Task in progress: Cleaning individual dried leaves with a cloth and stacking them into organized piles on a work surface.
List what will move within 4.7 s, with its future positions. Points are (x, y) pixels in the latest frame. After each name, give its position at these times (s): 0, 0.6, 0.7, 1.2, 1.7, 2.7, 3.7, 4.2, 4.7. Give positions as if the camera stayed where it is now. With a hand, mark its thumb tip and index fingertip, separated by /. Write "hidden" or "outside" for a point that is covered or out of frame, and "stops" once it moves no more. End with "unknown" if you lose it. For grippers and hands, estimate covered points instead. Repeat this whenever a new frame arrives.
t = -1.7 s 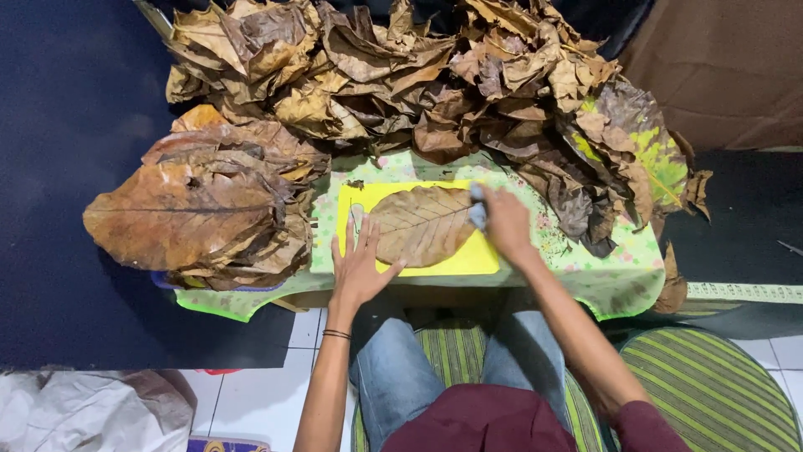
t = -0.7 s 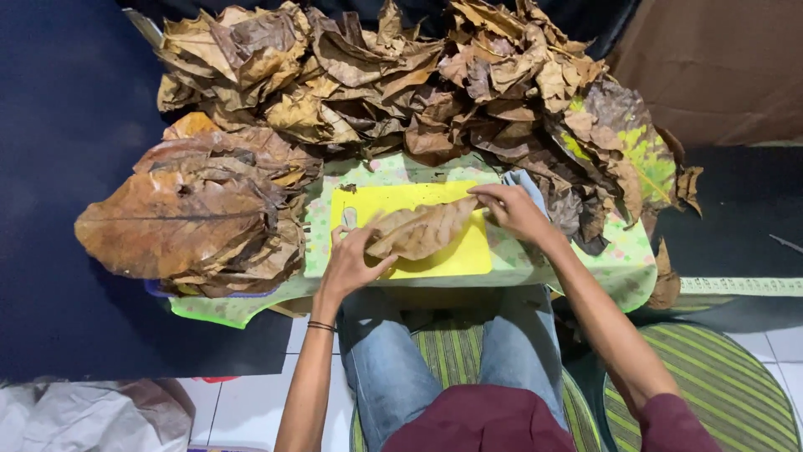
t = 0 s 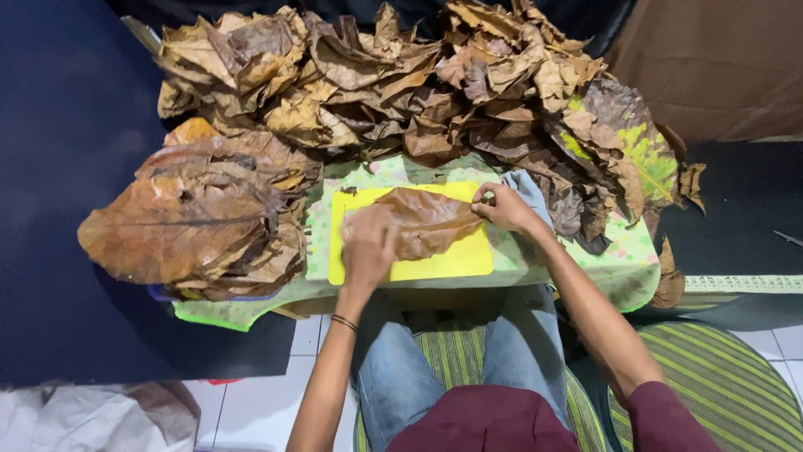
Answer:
light blue cloth: (527, 192) (518, 198) (518, 199) (504, 184) (398, 224) (397, 217) (402, 212) (464, 188) (404, 228)
left hand: (397, 228)/(388, 216) (434, 262)/(426, 231) (435, 262)/(425, 231) (429, 254)/(416, 222) (408, 260)/(394, 233) stops
right hand: (473, 207)/(472, 201) (518, 202)/(537, 193) (522, 201)/(546, 185) (512, 188)/(519, 162) (402, 246)/(392, 226) (405, 236)/(394, 219) (406, 230)/(396, 212) (475, 195)/(465, 174) (418, 244)/(402, 226)

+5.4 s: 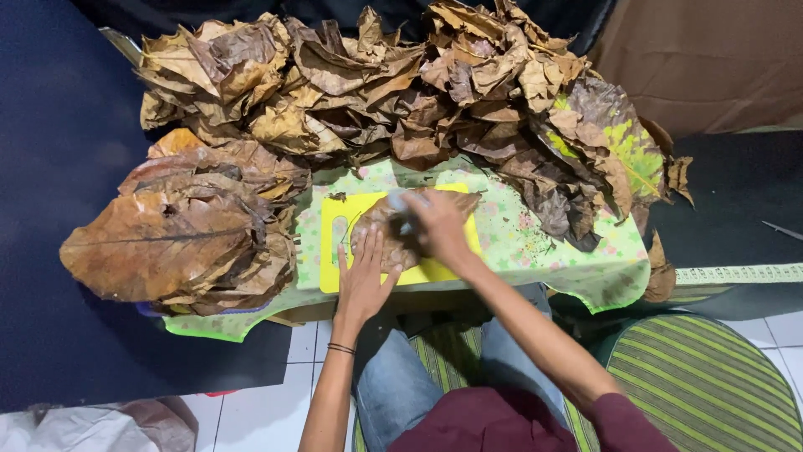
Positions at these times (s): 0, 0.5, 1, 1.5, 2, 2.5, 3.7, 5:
light blue cloth: (400, 205) (426, 198) (409, 198) (422, 201) (433, 193) (418, 216) (455, 194) (430, 196)
right hand: (414, 219)/(402, 195) (432, 212)/(425, 201) (420, 217)/(410, 196) (429, 217)/(419, 206) (447, 209)/(432, 189) (424, 224)/(410, 214) (460, 208)/(454, 195) (448, 209)/(435, 191)

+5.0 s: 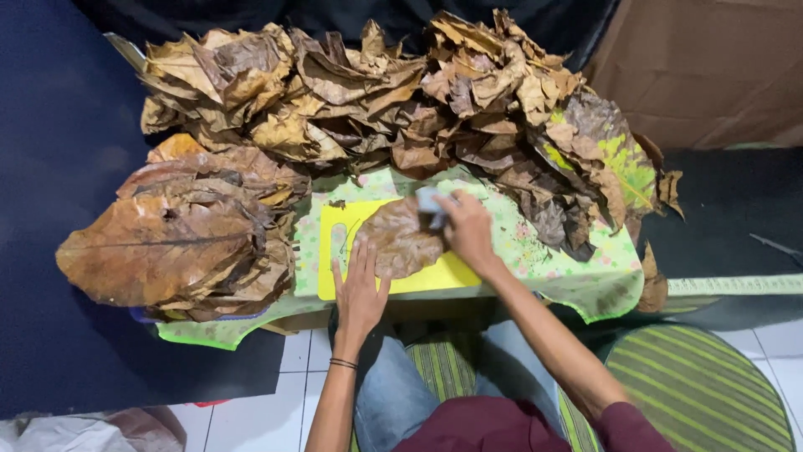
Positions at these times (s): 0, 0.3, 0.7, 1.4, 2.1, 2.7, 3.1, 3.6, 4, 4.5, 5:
broad glossy brown leaf: (404, 236) (404, 236) (404, 236) (413, 236) (407, 231) (410, 223) (392, 183) (236, 196) (108, 237) (127, 251) (146, 240)
light blue cloth: (430, 205) (412, 239) (488, 220) (515, 239) stops
left hand: (391, 271)/(377, 245) (391, 270)/(378, 245) (390, 272)/(377, 245) (375, 238)/(362, 230) (362, 220)/(359, 207) (361, 207)/(356, 187) (337, 153)/(329, 124) (165, 164)/(149, 138) (10, 203)/outside (79, 217)/(67, 198) (173, 164)/(171, 151)
right hand: (447, 218)/(435, 200) (428, 252)/(414, 238) (499, 234)/(492, 218) (458, 209)/(469, 206) (452, 211)/(465, 215) (459, 204)/(467, 207) (462, 168)/(462, 171) (325, 157)/(340, 167) (202, 212)/(209, 228) (171, 258)/(169, 237) (278, 176)/(278, 162)

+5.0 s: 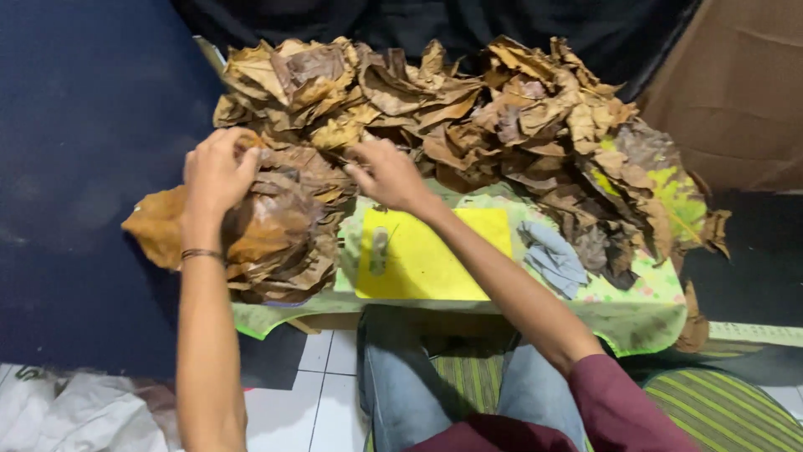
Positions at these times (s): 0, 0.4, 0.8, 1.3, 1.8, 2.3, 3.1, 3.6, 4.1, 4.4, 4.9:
narrow torn tan leaf: (524, 62) (524, 62) (524, 62) (535, 52) outside outside outside (522, 117) (473, 234) (474, 242) (482, 235)
left hand: (257, 152)/(256, 140) (441, 104)/(443, 93) (498, 66)/(500, 48) (515, 39)/(521, 42) outside outside outside (475, 113)/(476, 112) (480, 257)/(480, 250) (471, 262)/(467, 260) (473, 265)/(478, 250)
right hand: (347, 171)/(347, 159) (543, 111)/(539, 106) (583, 74)/(580, 67) (551, 50)/(551, 47) (583, 6)/outside (588, 1)/outside (606, 16)/outside (538, 110)/(546, 103) (482, 237)/(493, 239) (511, 238)/(535, 245) (481, 254)/(478, 234)

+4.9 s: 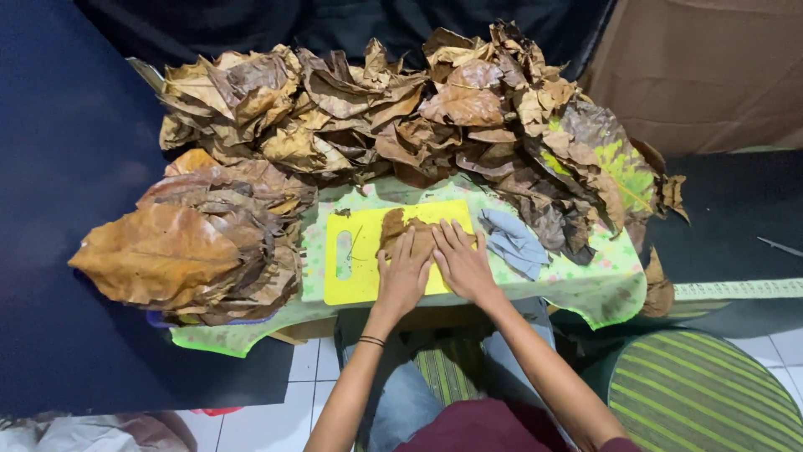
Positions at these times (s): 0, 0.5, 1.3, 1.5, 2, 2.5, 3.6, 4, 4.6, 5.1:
light blue cloth: (513, 242) (513, 242) (502, 219) (480, 217) (430, 232) (446, 214) (392, 233) (446, 233) (394, 232) (473, 233)
narrow torn tan leaf: (419, 236) (436, 238) (431, 236) (429, 238) (419, 234) stops
left hand: (429, 263)/(434, 247) (419, 259)/(421, 243) (421, 259)/(422, 243) (427, 258)/(429, 243) (428, 266)/(426, 251) (420, 267)/(417, 242) (410, 278)/(411, 263) (413, 275)/(416, 255) (410, 279)/(410, 266) (413, 275)/(418, 254)
right hand: (436, 251)/(432, 231) (441, 249)/(435, 235) (502, 213)/(510, 208) (478, 212)/(486, 203) (433, 252)/(428, 231) (451, 220)/(443, 204) (406, 249)/(393, 231) (449, 249)/(442, 227) (410, 254)/(394, 233) (481, 246)/(469, 235)

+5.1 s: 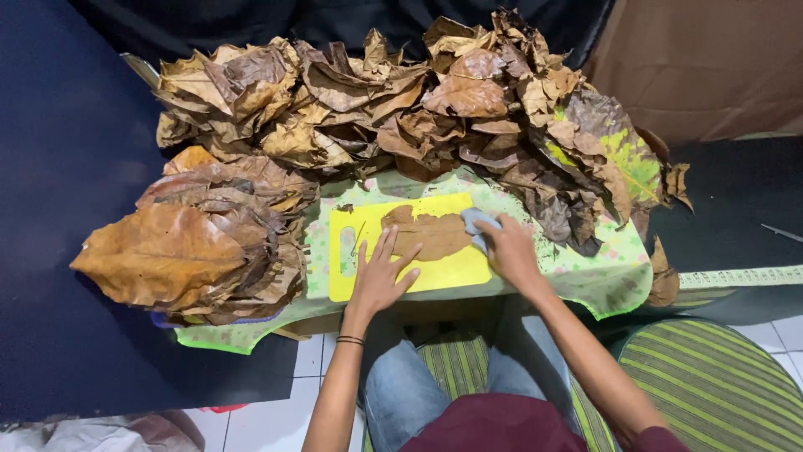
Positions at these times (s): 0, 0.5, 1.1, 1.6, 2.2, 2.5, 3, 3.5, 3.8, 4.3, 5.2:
light blue cloth: (478, 226) (396, 232) (482, 223) (412, 234) (450, 213) (400, 226) (484, 224) (402, 229) (447, 228) (489, 218) (518, 222)
left hand: (420, 269)/(423, 248) (413, 277)/(406, 271) (420, 269)/(423, 247) (421, 270)/(417, 258) (419, 268)/(422, 247) (421, 269)/(415, 255) (418, 269)/(422, 247) (422, 270)/(416, 254) (420, 269)/(423, 247) stops
right hand: (486, 239)/(474, 228) (412, 254)/(395, 234) (495, 238)/(481, 228) (419, 250)/(410, 233) (460, 233)/(448, 216) (417, 250)/(401, 235) (499, 238)/(490, 235) (414, 244)/(406, 243) (461, 244)/(455, 238) (510, 228)/(495, 226) (530, 238)/(518, 222)

